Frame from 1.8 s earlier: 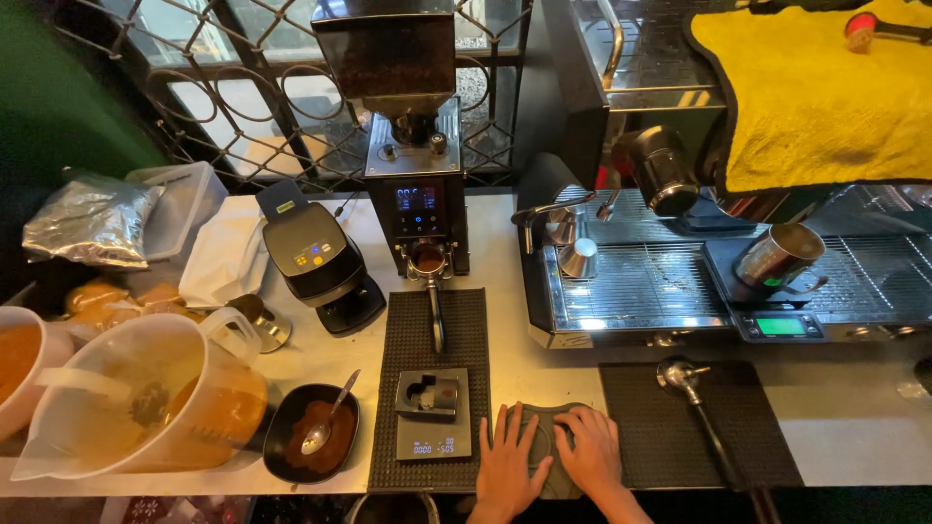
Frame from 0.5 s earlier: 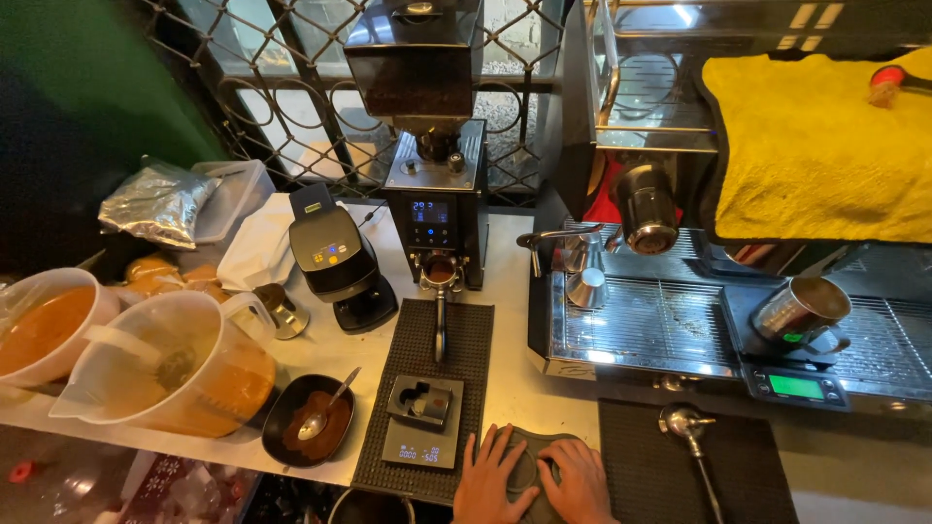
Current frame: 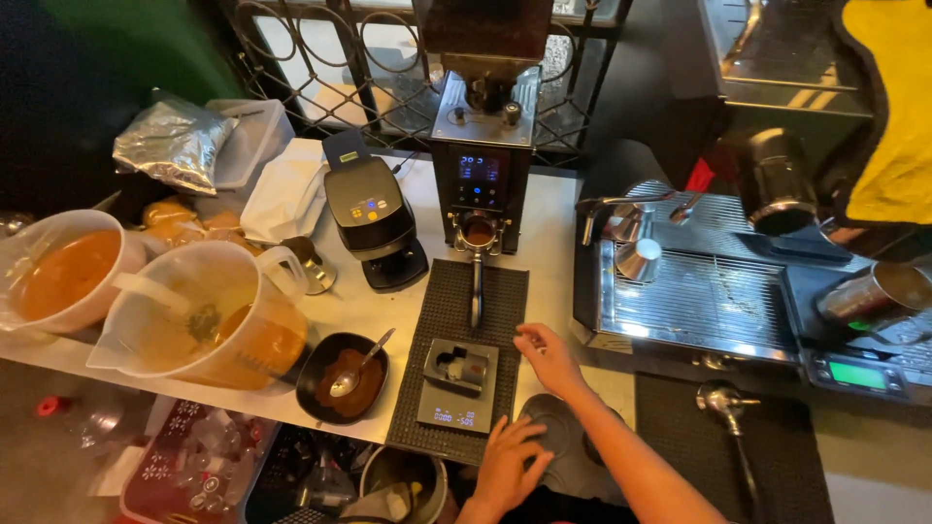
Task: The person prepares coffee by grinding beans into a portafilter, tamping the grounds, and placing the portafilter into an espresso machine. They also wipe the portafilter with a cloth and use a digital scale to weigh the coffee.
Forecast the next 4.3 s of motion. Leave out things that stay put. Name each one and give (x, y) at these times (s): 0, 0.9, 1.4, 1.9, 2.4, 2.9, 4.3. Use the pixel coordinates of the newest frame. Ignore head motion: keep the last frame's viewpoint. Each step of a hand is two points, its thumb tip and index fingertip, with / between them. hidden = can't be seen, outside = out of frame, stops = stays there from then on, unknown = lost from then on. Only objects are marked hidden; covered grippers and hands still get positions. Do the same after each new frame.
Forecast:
black-handled portafilter: (478, 259) (485, 304) (488, 390) (483, 370) stops
metal dosing ring: (478, 229) (476, 275) (465, 367) (455, 357) (450, 364) stops
black bowl of coffee grounds: (342, 378) (342, 378) (342, 378) (342, 378) (342, 378) (342, 378) (343, 419)
metal spoon: (358, 367) (358, 367) (358, 367) (358, 367) (358, 367) (358, 367) (368, 402)
left hand: (552, 451)/(547, 462) (497, 480)/(512, 467) (429, 418)/(420, 375) (441, 397)/(429, 322) (443, 407)/(428, 328) (433, 466)/(416, 409) (319, 464)/(296, 423)
right hand: (517, 339)/(516, 331) (494, 319)/(484, 334) (507, 393)/(509, 422) (499, 367)/(507, 389) (500, 363)/(507, 350) (476, 466)/(501, 421) (380, 383)/(372, 381)

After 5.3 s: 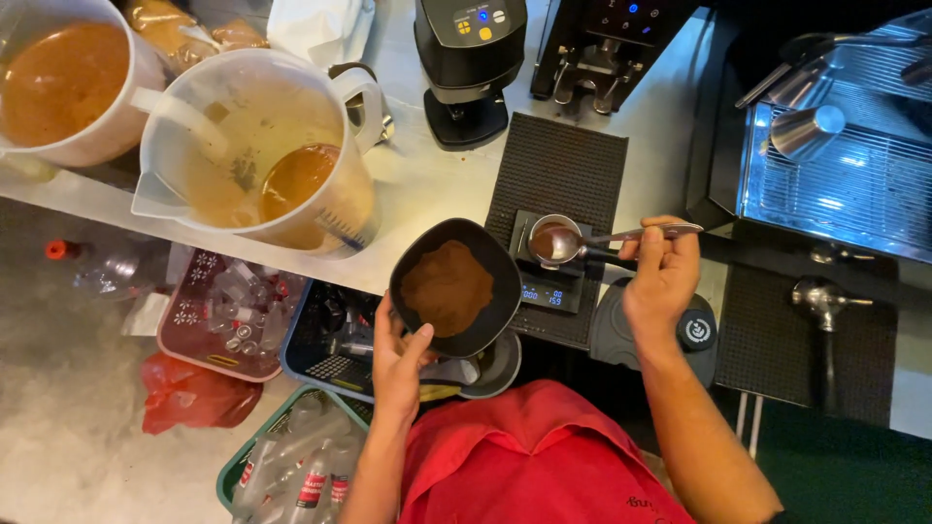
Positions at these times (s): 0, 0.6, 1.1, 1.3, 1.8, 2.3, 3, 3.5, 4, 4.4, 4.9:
black-handled portafilter: (588, 250) (588, 250) (588, 250) (585, 246) (637, 351) (618, 398) (629, 393) stops
metal dosing ring: (555, 239) (555, 239) (555, 239) (553, 237) (620, 320) (634, 366) (618, 305) (592, 287) stops
black bowl of coffee grounds: (454, 288) (471, 276) (432, 267) (415, 256) stops
metal spoon: (600, 239) (603, 263) (449, 246) stops
round black coffee distributor: (696, 330) (696, 330) (696, 330) (696, 330) (696, 330) (696, 330) (696, 330) (690, 340) (632, 368) stops
left hand: (427, 328)/(393, 290) (439, 315)/(407, 273) (410, 307)/(387, 287) (400, 292)/(374, 280) (461, 307)/(461, 297) (659, 405)/(686, 340) (680, 345)/(685, 291) (687, 374)/(711, 322) (637, 402)/(653, 356) (651, 404)/(646, 403) (647, 400)/(672, 374)
right hand: (655, 229)/(644, 225) (663, 260)/(656, 255) (585, 229)/(593, 213) (589, 224)/(599, 269) (642, 368)/(633, 386) (620, 410)/(602, 432) (637, 413)/(626, 431) stops

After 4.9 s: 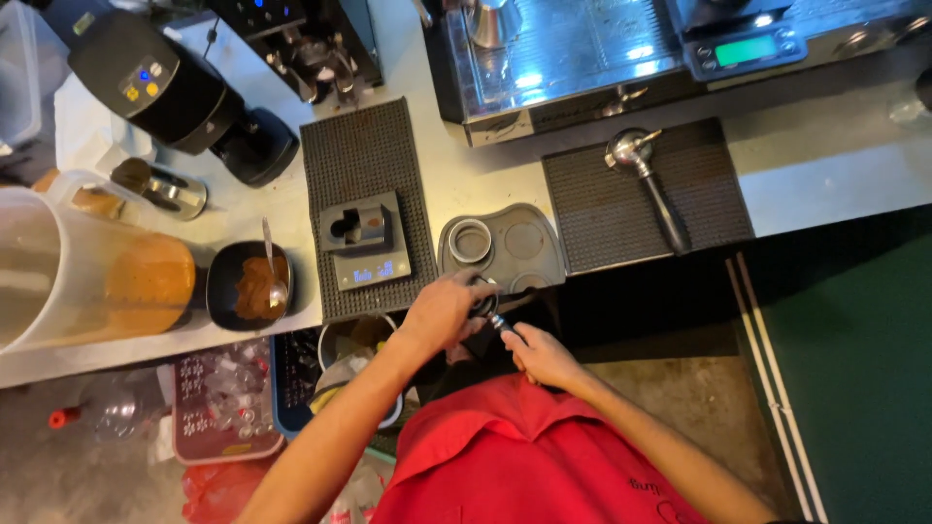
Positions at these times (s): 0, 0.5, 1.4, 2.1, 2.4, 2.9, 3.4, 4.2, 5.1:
black-handled portafilter: (497, 320) (484, 317) (217, 148) (213, 145) (233, 148) (329, 199) (752, 250) outside outside
round black coffee distributor: (478, 295) (519, 252) hidden hidden hidden (535, 248) stops
left hand: (480, 324)/(498, 290) (548, 308)/(554, 263) (368, 333)/(326, 293) (376, 337)/(311, 289) (369, 336)/(308, 290) (329, 308)/(337, 309) (730, 272)/(731, 266) (782, 192)/(782, 177) (781, 192)/(769, 179)
right hand: (507, 335)/(508, 352) (499, 324)/(516, 348) (227, 169)/(247, 178) (218, 166)/(240, 170) (225, 163)/(264, 141) (342, 222)/(358, 234) (742, 278)/(718, 273) outside outside

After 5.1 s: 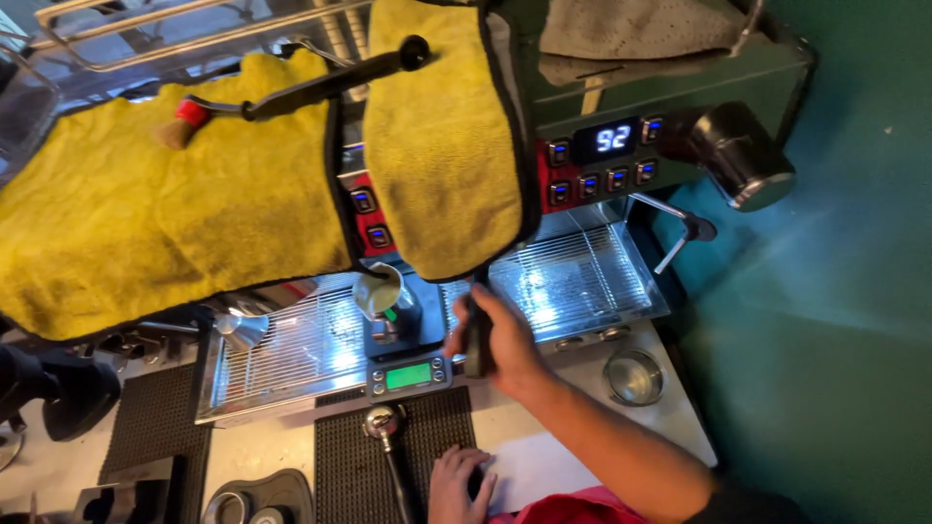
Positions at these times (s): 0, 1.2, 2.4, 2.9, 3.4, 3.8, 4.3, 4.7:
black-handled portafilter: (478, 294) (529, 287) stops
digital scale with green display: (405, 349) (405, 349) (473, 341) (493, 334) stops
small steel pitcher with green tape: (384, 298) (384, 298) (456, 292) (478, 298) stops
left hand: (493, 477)/(488, 460) (422, 444)/(414, 433) (459, 387)/(429, 346) (469, 420)/(455, 396) (488, 446)/(465, 408) (489, 448)/(465, 408) (489, 446)/(466, 408) (496, 435)/(468, 397)
right hand: (473, 287)/(469, 301) (551, 362)/(548, 338) (525, 352)/(526, 326) (561, 396)/(558, 369) (520, 454)/(516, 414) (528, 443)/(522, 422) (529, 445)/(524, 432) (618, 351)/(612, 332)

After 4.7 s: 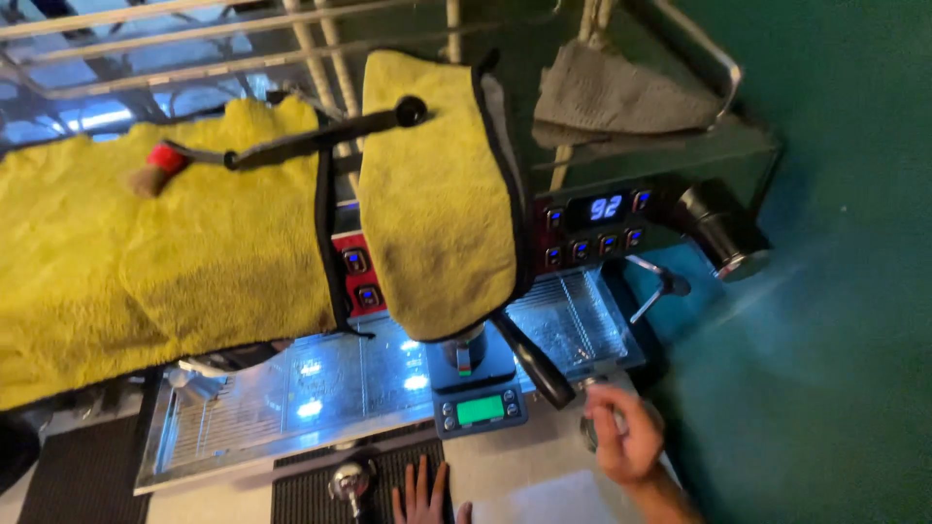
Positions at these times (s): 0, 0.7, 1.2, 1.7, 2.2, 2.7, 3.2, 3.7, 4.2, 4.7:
black-handled portafilter: (354, 502) (354, 502) outside (352, 523) outside outside outside outside outside outside
left hand: (474, 499)/(444, 458) (453, 521)/(444, 493) outside outside outside outside outside outside outside outside
right hand: (602, 411)/(595, 391) (531, 509)/(516, 496) outside outside outside outside outside outside outside outside

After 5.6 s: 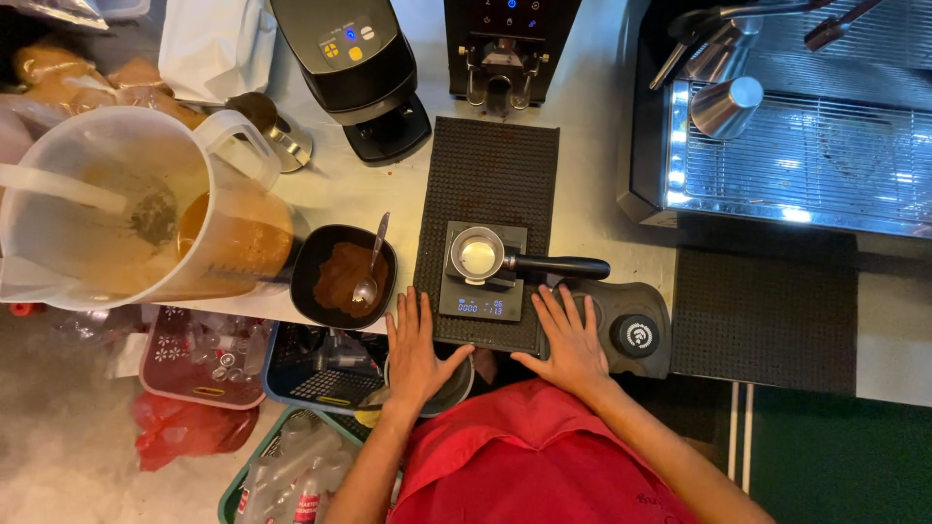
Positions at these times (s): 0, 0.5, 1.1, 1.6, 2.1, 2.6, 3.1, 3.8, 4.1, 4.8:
left hand: (473, 348)/(425, 292) (472, 349)/(425, 292) (562, 392)/(566, 403) (870, 420)/(854, 422) outside/(929, 424) (878, 345)/(875, 302) (869, 321)/(846, 284) (879, 322)/(843, 281) (885, 323)/(846, 282) outside
right hand: (514, 354)/(532, 295) (514, 355)/(532, 296) (619, 365)/(626, 333) (919, 419)/(905, 392) outside (926, 347)/outside (917, 347)/outside (922, 344)/outside (925, 345)/outside outside

